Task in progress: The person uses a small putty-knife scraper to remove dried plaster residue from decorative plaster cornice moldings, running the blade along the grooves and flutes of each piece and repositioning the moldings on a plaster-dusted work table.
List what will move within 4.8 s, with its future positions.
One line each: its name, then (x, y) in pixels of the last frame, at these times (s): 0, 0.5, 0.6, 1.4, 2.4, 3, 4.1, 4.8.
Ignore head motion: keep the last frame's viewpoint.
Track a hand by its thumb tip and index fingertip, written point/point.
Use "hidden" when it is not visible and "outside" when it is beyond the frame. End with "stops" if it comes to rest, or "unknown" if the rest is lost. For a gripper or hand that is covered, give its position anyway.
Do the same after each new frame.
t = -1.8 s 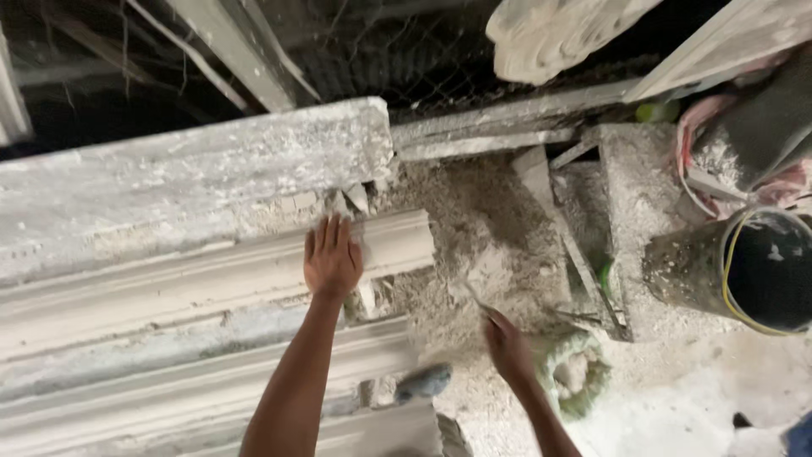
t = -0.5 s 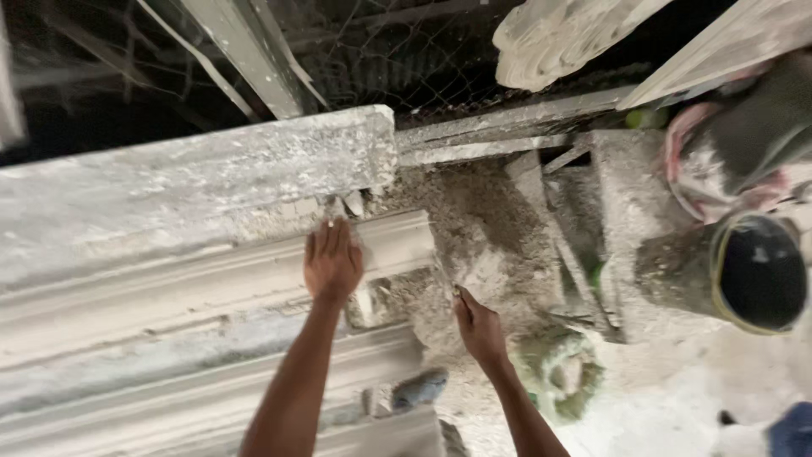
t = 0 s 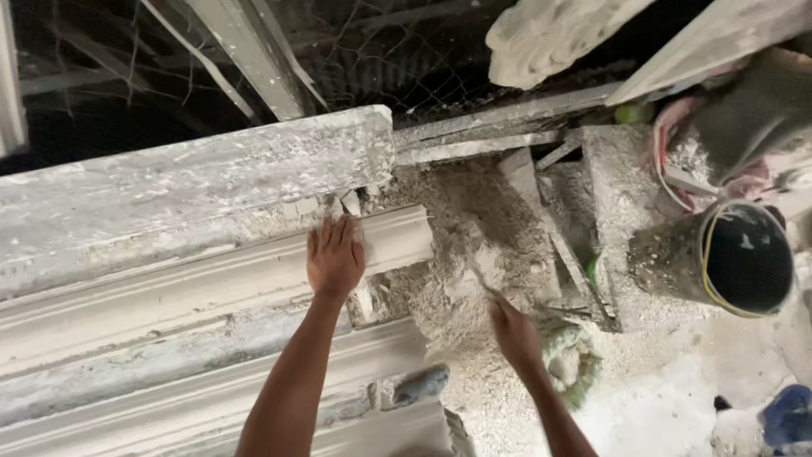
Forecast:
small putty-knife scraper: (486, 287) (492, 325) (454, 288) (447, 272) (467, 245) (449, 263) outside outside
left hand: (355, 241)/(349, 219) (360, 240)/(352, 229) (364, 227)/(359, 219) (367, 235)/(364, 219) (365, 234)/(361, 221) (365, 234)/(361, 225) outside outside
right hand: (492, 308)/(492, 293) (499, 345)/(500, 332) (469, 311)/(469, 297) (458, 292)/(458, 279) (462, 256)/(459, 246) (453, 265)/(451, 264) (274, 453)/(273, 419) outside

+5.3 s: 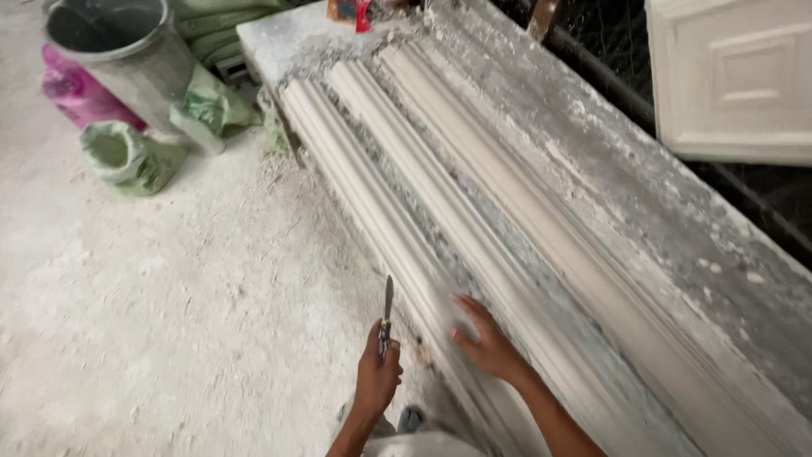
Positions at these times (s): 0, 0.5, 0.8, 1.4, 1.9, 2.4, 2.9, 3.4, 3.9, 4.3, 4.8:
small putty-knife scraper: (386, 315) (397, 116) (407, 100) (402, 97) (377, 74) (387, 114) (377, 84) (390, 104) (397, 125) (381, 93) (394, 116)
left hand: (393, 345)/(380, 323) (399, 129)/(390, 116) (421, 114)/(407, 103) (411, 103)/(398, 91) (382, 81)/(376, 80) (370, 119)/(378, 114) (361, 78)/(369, 85) (373, 100)/(379, 108) (373, 115)/(383, 123) (363, 89)/(375, 96) (376, 109)/(384, 115)
right hand: (454, 331)/(455, 299) (463, 168)/(484, 154) (459, 177)/(486, 164) (459, 184)/(487, 172) (456, 178)/(483, 167) (456, 177)/(485, 166) (461, 198)/(494, 200) (454, 193)/(489, 195) (461, 207)/(483, 211) (466, 213)/(484, 206) (470, 223)/(487, 210)

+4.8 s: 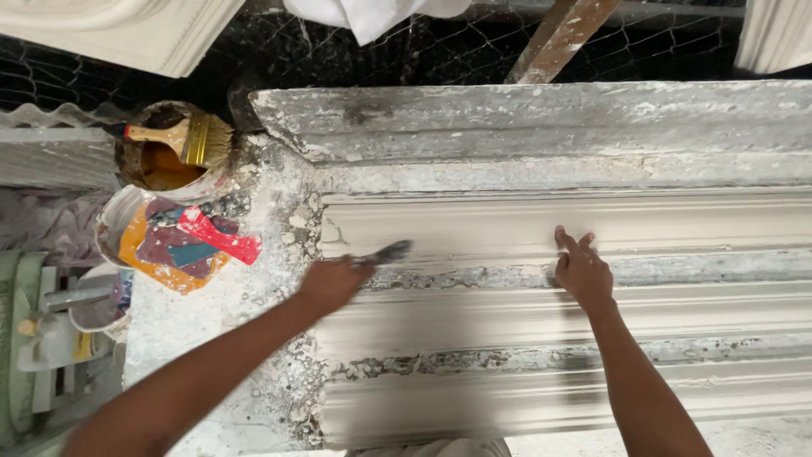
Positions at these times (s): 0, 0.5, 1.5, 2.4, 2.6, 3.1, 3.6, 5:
small putty-knife scraper: (382, 256) (425, 254) (506, 244) (468, 251) (438, 252) (511, 251) (577, 249) (571, 244)
left hand: (362, 276)/(369, 266) (395, 277)/(407, 264) (484, 260)/(492, 252) (438, 270)/(454, 257) (433, 277)/(434, 262) (485, 273)/(492, 264) (552, 268)/(560, 259) (570, 266)/(566, 253)
right hand: (567, 256)/(560, 228) (568, 262)/(558, 228) (579, 253)/(578, 226) (656, 241)/(677, 206) (657, 243)/(677, 211) (657, 243)/(679, 211) (657, 245)/(677, 213) (759, 234)/(771, 205)

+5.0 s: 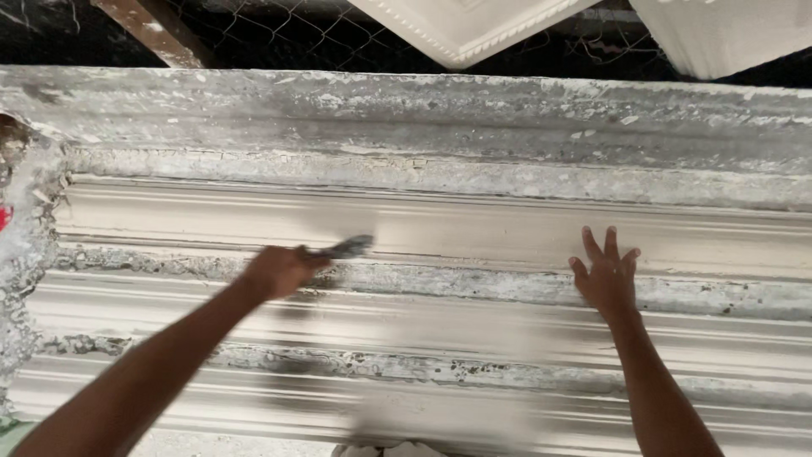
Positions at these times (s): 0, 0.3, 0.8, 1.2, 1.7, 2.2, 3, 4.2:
small putty-knife scraper: (340, 250) (464, 256) (517, 257) (422, 251) (451, 249) (533, 260) (527, 264) (643, 269)
left hand: (328, 272)/(339, 259) (439, 275)/(448, 264) (499, 275)/(501, 268) (413, 267)/(424, 260) (428, 275)/(438, 265) (501, 278)/(510, 268) (507, 286)/(511, 281) (617, 288)/(623, 281)
right hand: (571, 260)/(587, 228) (587, 256)/(592, 224) (602, 263)/(597, 225) (717, 278)/(730, 241) (698, 263)/(732, 229) (695, 264)/(732, 230) (695, 270)/(729, 240) (734, 266)/(754, 239)

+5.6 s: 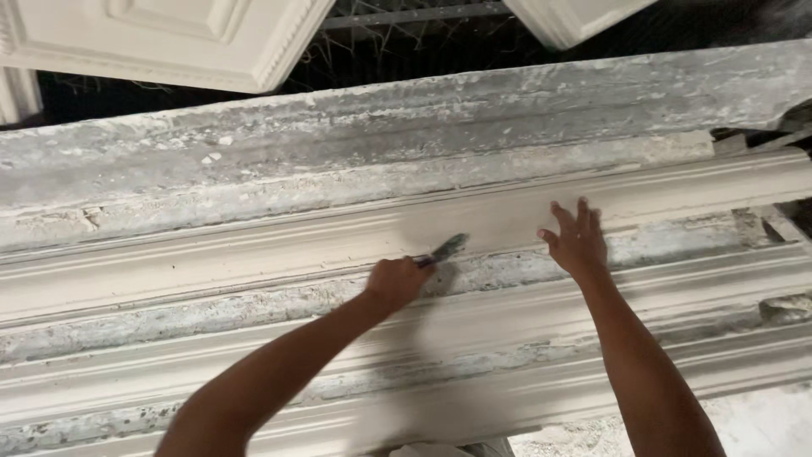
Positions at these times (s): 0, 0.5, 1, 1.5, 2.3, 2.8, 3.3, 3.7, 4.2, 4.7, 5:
small putty-knife scraper: (441, 251) (494, 241) (504, 238) (551, 233) (583, 225) (605, 224) (616, 227) (594, 234) (605, 234) (628, 228) (658, 223)
left hand: (419, 276)/(431, 267) (470, 264)/(481, 257) (484, 262)/(495, 253) (532, 257)/(541, 249) (561, 247)/(564, 243) (584, 247)/(590, 241) (605, 250)/(610, 243) (582, 257)/(589, 250) (603, 258)/(604, 251) (617, 254)/(621, 246) (647, 247)/(648, 242)
right hand: (541, 231)/(555, 202) (567, 222)/(561, 202) (669, 208)/(677, 181) (686, 215)/(672, 182) (680, 216)/(664, 187) (775, 198)/(803, 169) (779, 200)/(786, 181) (764, 196)/(762, 192) (766, 197)/(766, 193) (776, 202)/(766, 191) (786, 205)/(771, 184)

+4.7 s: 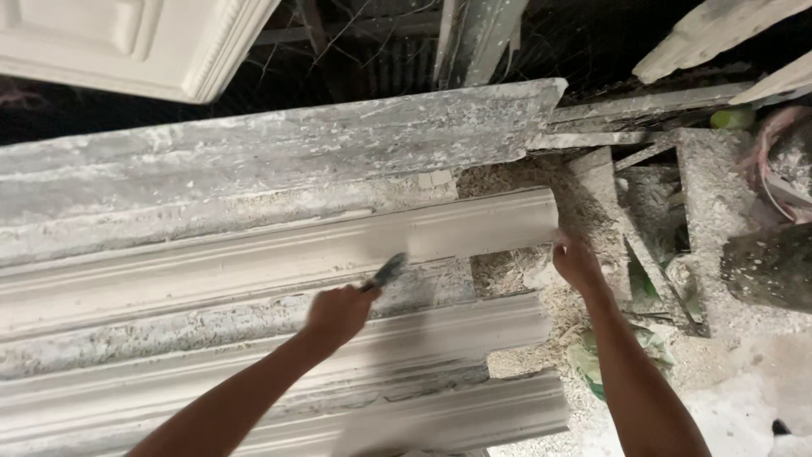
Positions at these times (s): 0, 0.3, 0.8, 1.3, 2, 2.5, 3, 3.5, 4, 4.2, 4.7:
small putty-knife scraper: (386, 273) (421, 267) (470, 262) (509, 255) (501, 269) (287, 369) outside outside outside outside outside
left hand: (364, 303)/(378, 292) (403, 293)/(412, 286) (458, 292)/(459, 289) (502, 282)/(502, 281) (473, 295)/(496, 281) (295, 398)/(281, 383) outside outside outside outside outside
right hand: (556, 241)/(555, 227) (562, 245)/(555, 221) (563, 257)/(557, 231) (565, 254)/(553, 227) (583, 261)/(590, 256) (396, 270)/(380, 256) outside/(183, 435) outside outside outside outside

